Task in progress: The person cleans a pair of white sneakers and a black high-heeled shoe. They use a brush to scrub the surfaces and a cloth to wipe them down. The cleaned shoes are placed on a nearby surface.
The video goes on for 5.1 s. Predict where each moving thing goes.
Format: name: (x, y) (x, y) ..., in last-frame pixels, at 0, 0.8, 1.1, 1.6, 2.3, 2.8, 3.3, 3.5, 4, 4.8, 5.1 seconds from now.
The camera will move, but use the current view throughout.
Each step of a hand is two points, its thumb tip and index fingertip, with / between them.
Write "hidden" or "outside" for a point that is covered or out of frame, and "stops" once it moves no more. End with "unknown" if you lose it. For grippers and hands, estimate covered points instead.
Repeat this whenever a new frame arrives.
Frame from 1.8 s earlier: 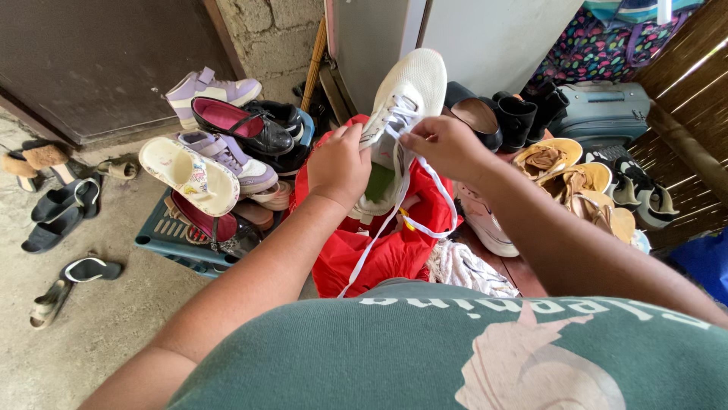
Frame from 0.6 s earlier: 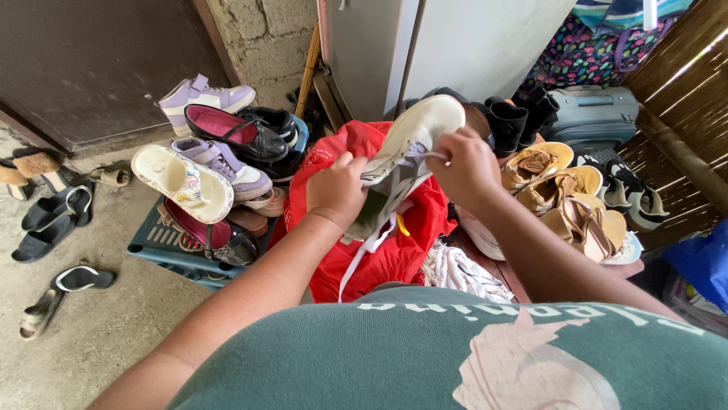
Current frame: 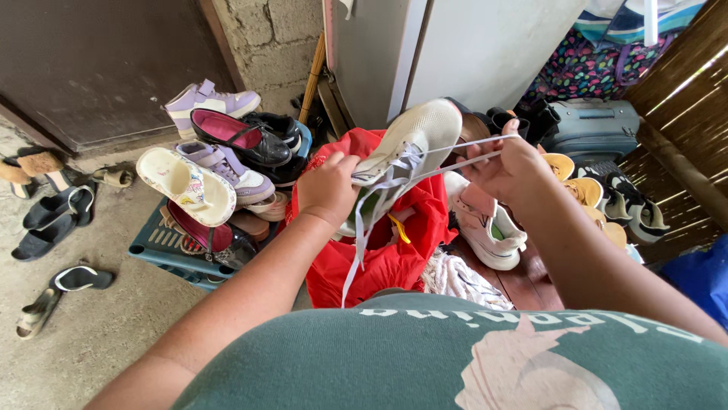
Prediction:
white sneaker with green insole: (404, 157) (357, 163) (385, 162) (406, 157) (395, 161) (387, 170) (390, 174) (392, 180) (363, 164) (406, 182) (412, 161)
white shoelace: (409, 173) (387, 169) (393, 192) (424, 165) (421, 157) (397, 197) (408, 185) (411, 208) (391, 180) (429, 184) (439, 160)
left hand: (356, 178)/(357, 168) (327, 169)/(322, 165) (359, 171)/(353, 168) (374, 181)/(367, 179) (365, 180)/(358, 178) (366, 176)/(359, 176) (364, 179)/(355, 175) (373, 181)/(366, 181) (339, 173)/(337, 161) (374, 187)/(367, 187) (372, 175)/(368, 169)
right hand: (511, 115)/(498, 141) (471, 176)/(487, 176) (407, 174)/(403, 163) (446, 132)/(451, 131) (479, 138)/(474, 146) (406, 167)/(404, 160) (440, 164)/(442, 141) (420, 169)/(418, 162) (464, 163)/(457, 160) (436, 166)/(437, 173) (490, 141)/(484, 153)

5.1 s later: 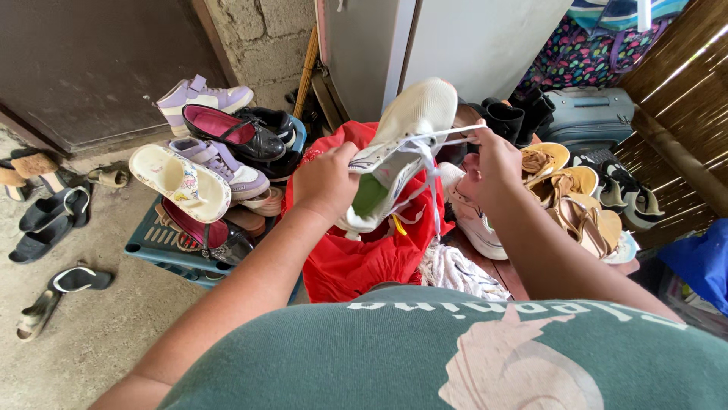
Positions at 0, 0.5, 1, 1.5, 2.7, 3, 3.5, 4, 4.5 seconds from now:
white sneaker with green insole: (398, 150) (383, 154) (362, 160) (384, 162) (389, 179) (349, 161) (329, 160) (373, 164) (342, 173)
white shoelace: (427, 148) (407, 161) (430, 127) (404, 164) (416, 184) (375, 166) (394, 164) (414, 197) (496, 163)
left hand: (358, 166)/(354, 159) (353, 164)/(348, 162) (333, 167)/(323, 163) (364, 172)/(356, 169) (370, 198)/(354, 184) (311, 177)/(312, 168) (317, 169)/(307, 156) (358, 173)/(347, 166) (307, 175)/(314, 167)
right hand: (477, 127)/(472, 139) (425, 141)/(421, 125) (500, 106)/(498, 105) (410, 149)/(407, 142) (400, 147)/(403, 159) (472, 138)/(470, 142) (485, 143)/(484, 152) (398, 168)/(407, 160) (539, 116)/(532, 124)

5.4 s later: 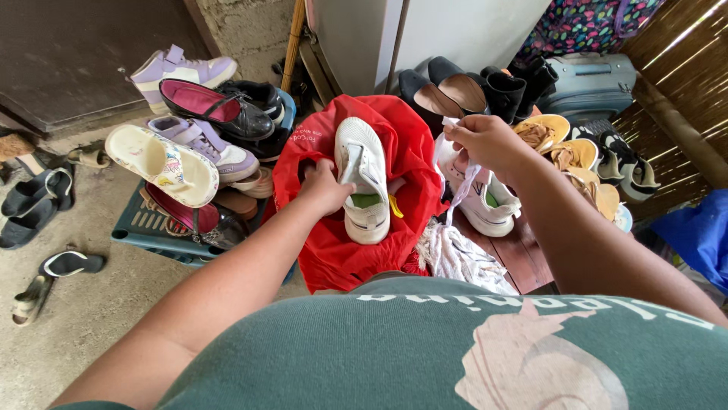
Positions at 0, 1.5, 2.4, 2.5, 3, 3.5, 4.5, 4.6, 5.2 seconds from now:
white sneaker with green insole: (363, 179) (382, 174) (379, 167) (377, 166) (369, 162) (359, 154) (376, 109) (386, 107) (399, 150)
white shoelace: (461, 177) (413, 140) (424, 147) (422, 128) (384, 187) (362, 158) hidden hidden hidden
white cloth: (461, 259) (461, 259) (461, 259) (461, 259) (461, 259) (461, 259) (461, 259) (461, 259) (466, 221)
left hand: (354, 186)/(329, 163) (405, 127)/(417, 133) (373, 171)/(371, 149) (375, 156)/(373, 146) (367, 129)/(368, 131) (356, 117)/(358, 119) (369, 105)/(382, 104) (372, 100)/(387, 97) (388, 143)/(399, 146)
right hand: (445, 130)/(446, 140) (411, 141)/(413, 123) (434, 136)/(425, 136) (431, 118)/(422, 115) (383, 179)/(389, 173) (376, 177)/(370, 169) (400, 170)/(390, 154) (446, 169)/(438, 166) (478, 213)/(486, 208)

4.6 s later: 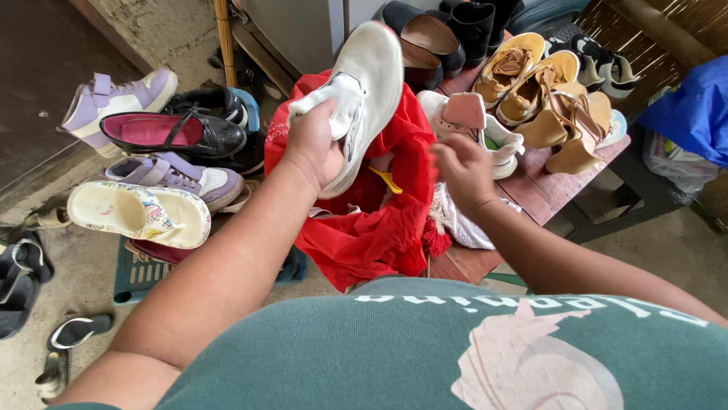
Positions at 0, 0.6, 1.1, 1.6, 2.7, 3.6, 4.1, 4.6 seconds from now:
white sneaker with green insole: (356, 102) (379, 138) (396, 132) (368, 187) (325, 19) (337, 108) (315, 136) (321, 110)
white cloth: (469, 222) (475, 191) (493, 117) (376, 122) (405, 170) (460, 93) (437, 146) (409, 198)
left hand: (335, 95)/(351, 83) (365, 132)/(376, 129) (388, 127)/(388, 115) (380, 128)/(389, 114) (325, 36)/(335, 26) (360, 116)/(383, 88) (369, 113)/(378, 106) (370, 167)/(377, 162)
right hand: (437, 148)/(428, 145) (478, 176)/(484, 167) (453, 87)/(464, 74) (386, 106)/(380, 93) (368, 127)/(366, 96) outside (404, 40)/(413, 25) (325, 72)/(327, 52)

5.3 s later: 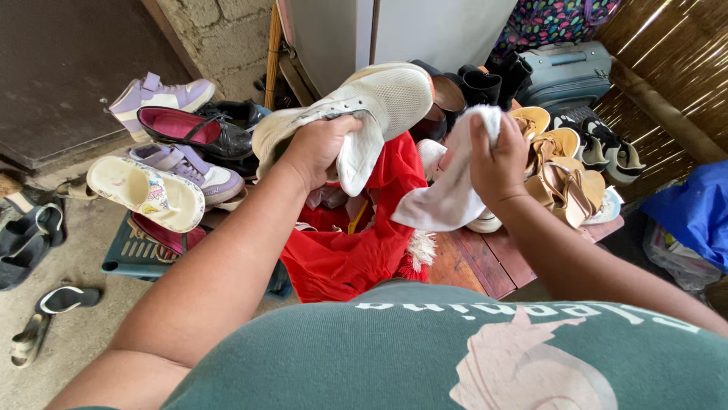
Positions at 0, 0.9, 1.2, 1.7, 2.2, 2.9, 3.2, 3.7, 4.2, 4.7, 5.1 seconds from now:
white sneaker with green insole: (353, 114) (370, 122) (467, 102) (560, 84) (607, 107) (395, 154) (399, 164) (528, 179) (660, 213) outside outside
white shoelace: hidden hidden hidden hidden hidden (363, 150) (377, 156) (444, 147) hidden hidden hidden
white cloth: (455, 177) (424, 239) (445, 237) stops
white sneaker with pinkish tongue: (472, 211) (472, 211) (472, 211) (472, 211) (472, 211) (457, 180) (449, 200) (414, 194) (510, 185) (567, 172) (547, 190)
left hand: (357, 126)/(367, 124) (359, 111)/(378, 126) (404, 129)/(415, 148) (419, 124)/(395, 149) (439, 135)/(423, 145) (354, 168)/(350, 182) (375, 172)/(374, 182) (439, 196)/(419, 194) (484, 207)/(494, 197) (559, 212)/(600, 182) (565, 227)/(596, 186)
right hand: (463, 118)/(470, 120) (428, 250)/(434, 234) (458, 144)/(449, 149) (458, 158)/(445, 176) (477, 170)/(463, 191) (473, 203)/(484, 191) (455, 237)/(453, 225) (466, 188)/(472, 167) (587, 199)/(565, 202) (623, 179)/(590, 194) (589, 204)/(562, 212)

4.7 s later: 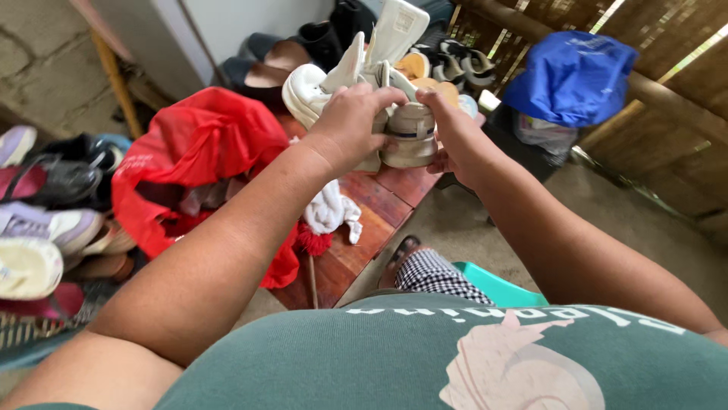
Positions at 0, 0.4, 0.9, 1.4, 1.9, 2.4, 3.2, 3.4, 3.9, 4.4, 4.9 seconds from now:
white sneaker with green insole: (407, 108) (322, 140) (256, 145) (263, 132) (348, 185) (348, 185) (348, 185) hidden hidden hidden hidden
white cloth: (330, 211) (330, 211) (330, 211) (330, 211) (330, 211) (330, 211) (330, 211) (266, 196) (320, 216) (338, 215) (338, 215)
white sneaker with pinkish tongue: (330, 100) (323, 125) (293, 135) (287, 137) (470, 140) (470, 140) (470, 140) (470, 140) (470, 140) hidden hidden
red fabric bag: (202, 177) (202, 177) (202, 177) (202, 177) (202, 177) (202, 177) (202, 177) (155, 166) (163, 181) (196, 185) (202, 207)
left hand: (385, 140)/(403, 99) (381, 153)/(387, 105) (327, 158)/(309, 133) (313, 190)/(310, 171) (290, 198)/(277, 172) (271, 175)/(252, 154) (226, 191)/(214, 179) (230, 191)/(224, 180) (239, 212)/(225, 185) (290, 241)/(287, 214) (255, 272)/(254, 243)
right hand: (423, 89)/(417, 112) (411, 123)/(403, 138) (370, 139)/(383, 133) (357, 144)/(362, 142) (373, 127)/(393, 121) (279, 152)/(277, 144) (284, 186)/(288, 174) (290, 191)/(291, 156) (323, 199)/(321, 192) (293, 148)/(294, 137) (276, 228)/(262, 184)

